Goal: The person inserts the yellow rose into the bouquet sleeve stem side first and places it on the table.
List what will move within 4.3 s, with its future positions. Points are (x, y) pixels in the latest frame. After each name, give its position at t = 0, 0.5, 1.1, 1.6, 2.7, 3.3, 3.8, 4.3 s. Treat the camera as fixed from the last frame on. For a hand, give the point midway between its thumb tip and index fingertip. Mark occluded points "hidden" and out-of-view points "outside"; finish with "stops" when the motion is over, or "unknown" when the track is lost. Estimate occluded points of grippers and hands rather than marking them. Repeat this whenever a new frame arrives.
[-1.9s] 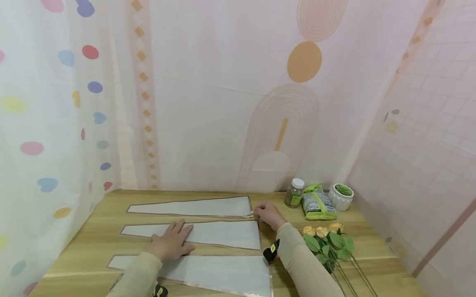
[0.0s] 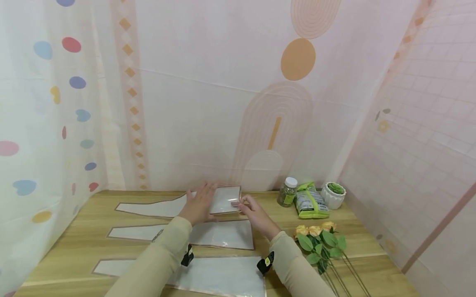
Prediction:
right hand: (228, 204) (227, 206) (221, 202) (232, 203) (300, 220) (309, 253) (307, 262) unknown

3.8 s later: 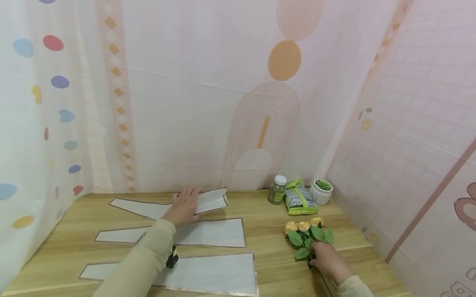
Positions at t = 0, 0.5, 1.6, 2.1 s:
yellow rose with stem: (304, 247) hidden (304, 224) (304, 209)

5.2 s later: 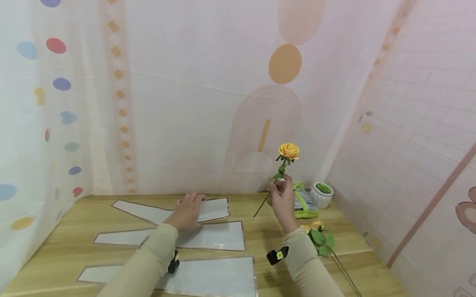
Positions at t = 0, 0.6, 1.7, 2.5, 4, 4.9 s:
yellow rose with stem: hidden (272, 179) (258, 192) (246, 199) (230, 205) (221, 207)

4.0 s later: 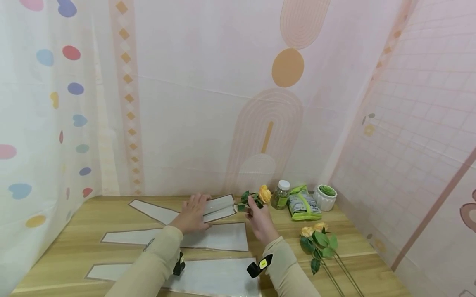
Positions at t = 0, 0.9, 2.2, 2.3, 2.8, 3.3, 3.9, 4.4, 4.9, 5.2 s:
yellow rose with stem: (234, 205) (225, 208) (222, 207) (222, 207) (220, 205) (219, 206) (216, 206) (213, 209) stops
right hand: (239, 196) (246, 191) (247, 199) (246, 199) (245, 201) (244, 202) (240, 204) (236, 207) stops

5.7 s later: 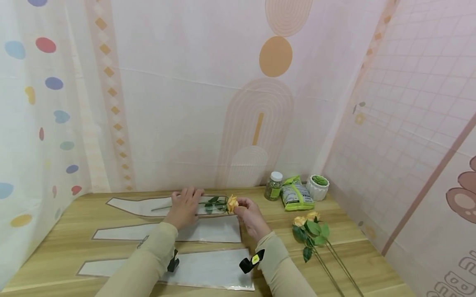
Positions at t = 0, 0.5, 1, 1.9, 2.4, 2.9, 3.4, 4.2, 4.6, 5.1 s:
clear tapered bouquet sleeve: (172, 206) (172, 206) (171, 206) (173, 206) (171, 205) (168, 204) (161, 208) (165, 203) (164, 203) (159, 206)
yellow rose with stem: (200, 204) (198, 205) (197, 204) (197, 204) (198, 203) (196, 205) (194, 210) (191, 207) (190, 208) (185, 208)
left hand: (191, 204) (190, 205) (190, 204) (190, 203) (200, 200) (205, 198) stops
right hand: (223, 204) (222, 203) (220, 205) (217, 203) (220, 200) (217, 201) (216, 204) (211, 206) (209, 205) (206, 205)

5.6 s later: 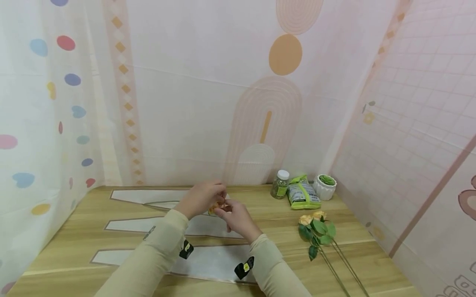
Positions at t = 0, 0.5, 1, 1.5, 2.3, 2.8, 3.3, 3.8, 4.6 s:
clear tapered bouquet sleeve: (172, 199) (172, 199) (175, 198) (182, 196) (188, 201) (186, 202) stops
left hand: (214, 199) (216, 201) (218, 204) (221, 198) (185, 199) (175, 202) (167, 202) (167, 203) (164, 204)
right hand: (205, 205) (205, 209) (203, 211) (206, 208) (214, 200) (221, 197) (227, 195) (230, 194) (233, 209)

